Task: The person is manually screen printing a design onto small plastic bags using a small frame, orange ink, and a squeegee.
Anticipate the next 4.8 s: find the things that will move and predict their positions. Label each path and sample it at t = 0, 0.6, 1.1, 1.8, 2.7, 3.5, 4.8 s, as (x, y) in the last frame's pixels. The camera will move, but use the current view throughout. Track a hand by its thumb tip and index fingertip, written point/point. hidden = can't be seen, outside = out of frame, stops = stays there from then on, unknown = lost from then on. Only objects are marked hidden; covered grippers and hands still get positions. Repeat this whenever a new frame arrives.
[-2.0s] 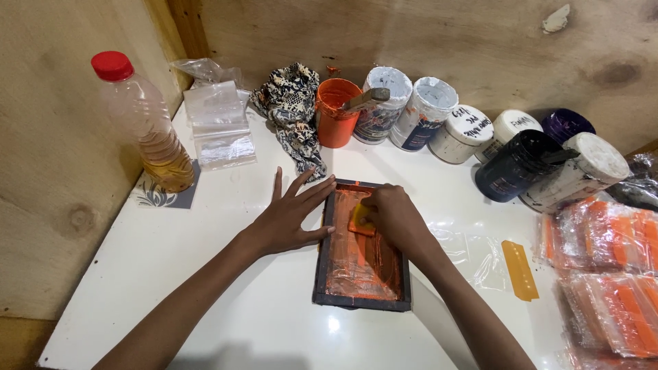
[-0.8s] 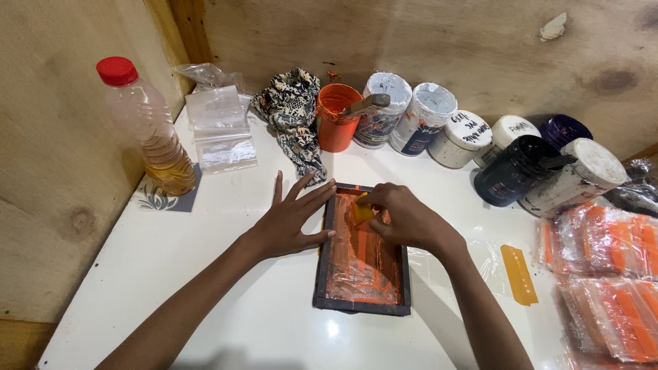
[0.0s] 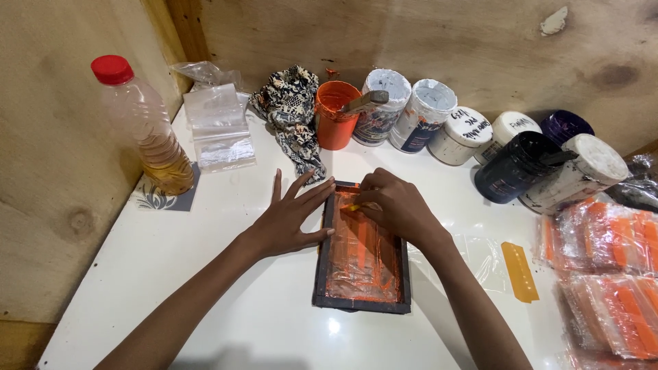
small yellow squeegee: (353, 209) (350, 210) (352, 221) (355, 274) (358, 203) (353, 271) (395, 228)
left hand: (334, 233)/(336, 187) (334, 232)/(336, 187) (334, 233)/(336, 187) (333, 232)/(334, 185) (335, 234)/(335, 188) (332, 232)/(334, 184) (334, 225)/(330, 205)
right hand: (363, 212)/(357, 206) (364, 212)/(352, 210) (371, 228)/(358, 221) (379, 286)/(361, 274) (364, 210)/(363, 206) (371, 288)/(361, 273) (419, 235)/(413, 212)

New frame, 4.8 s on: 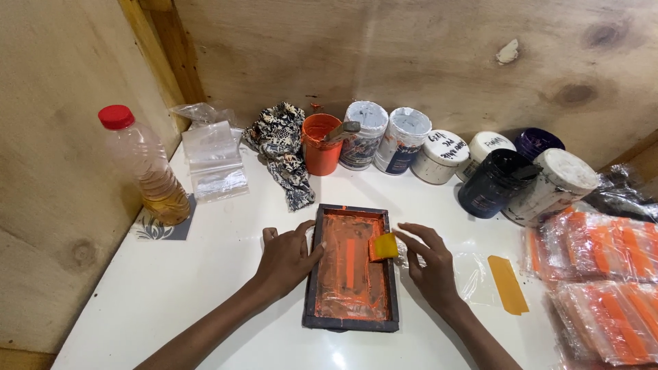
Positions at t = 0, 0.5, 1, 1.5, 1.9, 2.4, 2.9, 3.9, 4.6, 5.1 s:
black screen printing frame with orange ink: (352, 266) (352, 266) (352, 266) (352, 266) (351, 267) (351, 266) (351, 265) (350, 265) (345, 264) (303, 219)
left hand: (322, 245)/(318, 226) (323, 250)/(325, 230) (323, 250)/(326, 228) (321, 250)/(327, 228) (320, 249)/(325, 237) (324, 248)/(315, 227) (322, 248)/(314, 229) (322, 247)/(315, 228) (318, 246)/(310, 227) (277, 207)/(266, 189)
right hand: (406, 251)/(397, 228) (394, 260)/(393, 230) (400, 254)/(401, 225) (395, 258)/(400, 225) (394, 259)/(400, 226) (395, 258)/(397, 228) (395, 258)/(398, 227) (394, 258)/(397, 227) (391, 256)/(397, 227) (391, 254)/(399, 225)

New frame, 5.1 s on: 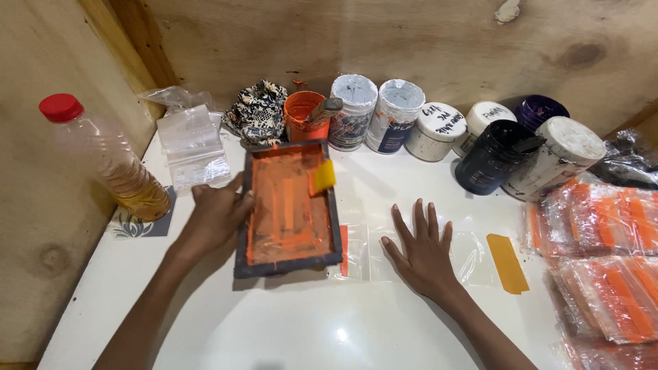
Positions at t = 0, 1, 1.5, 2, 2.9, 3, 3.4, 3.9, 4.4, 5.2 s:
black screen printing frame with orange ink: (289, 208) (269, 192) stops
clear plastic bag with orange stripe: (413, 256) (413, 256) (413, 256) (413, 256) (413, 256) (413, 256) (397, 256) stops
left hand: (258, 197)/(248, 178) (225, 181)/(228, 187) (226, 180)/(232, 180) (226, 181)/(230, 184) (227, 181)/(231, 183) (228, 182)/(227, 176) (225, 180)/(217, 160) stops
right hand: (383, 239)/(391, 208) (370, 264)/(360, 249) (344, 297)/(333, 270) (335, 303)/(328, 281) (346, 269)/(333, 242) (350, 251)/(336, 231) (328, 228)/(324, 226) (329, 228)/(327, 226) stops

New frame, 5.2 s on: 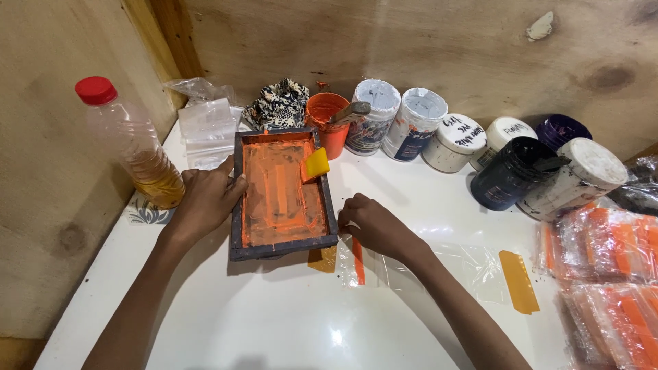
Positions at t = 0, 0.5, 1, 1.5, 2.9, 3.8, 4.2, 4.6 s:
black screen printing frame with orange ink: (282, 192) (280, 193) (282, 193) (293, 196) (409, 259) (388, 263) (383, 264) (381, 265)
clear plastic bag with orange stripe: (415, 269) (416, 270) (414, 270) (457, 262) stops
left hand: (244, 179)/(234, 159) (244, 180)/(233, 160) (244, 179)/(234, 158) (256, 182)/(244, 159) (336, 258)/(342, 234) stops
right hand: (345, 232)/(342, 230) (343, 231)/(342, 227) (344, 229)/(341, 222) (364, 191)/(353, 181) (451, 275)/(446, 255) (428, 280)/(424, 258) (423, 281)/(419, 257) (420, 281)/(417, 258)

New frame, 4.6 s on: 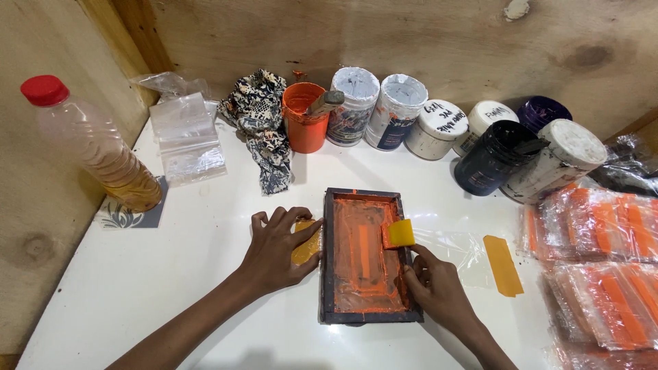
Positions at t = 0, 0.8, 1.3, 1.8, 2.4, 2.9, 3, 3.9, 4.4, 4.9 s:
small yellow squeegee: (398, 234) (398, 234) (398, 234) (398, 234) (383, 252) (373, 246) (368, 237) (331, 206) (324, 210) (310, 240)
left hand: (321, 254)/(324, 223) (320, 255)/(321, 219) (317, 255)/(320, 219) (307, 254)/(319, 216) (320, 263)/(328, 214) (322, 264)/(330, 213) stops
right hand: (408, 269)/(404, 245) (404, 270)/(402, 245) (402, 271)/(399, 246) (401, 271)/(402, 248) (402, 234)/(409, 218) (401, 227)/(398, 209) (400, 220)/(397, 205) (365, 202)/(362, 196) (364, 206)/(358, 203) (368, 229)/(357, 229)

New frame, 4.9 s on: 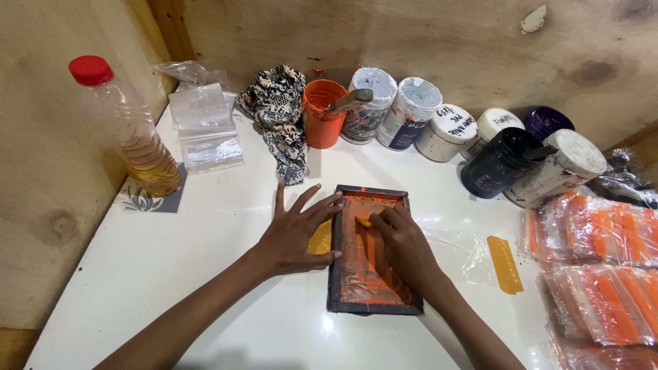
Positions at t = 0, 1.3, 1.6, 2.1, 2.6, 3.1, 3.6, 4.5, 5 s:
small yellow squeegee: (365, 223) (377, 274) (393, 213) (386, 203) (375, 199) (361, 203) (362, 226) (377, 282) (377, 202)
right hand: (381, 225)/(370, 225) (398, 281)/(384, 271) (398, 218)/(396, 210) (384, 207)/(385, 202) (373, 204)/(376, 200) (365, 206)/(362, 204) (378, 226)/(365, 223) (397, 283)/(382, 276) (384, 205)/(381, 201)

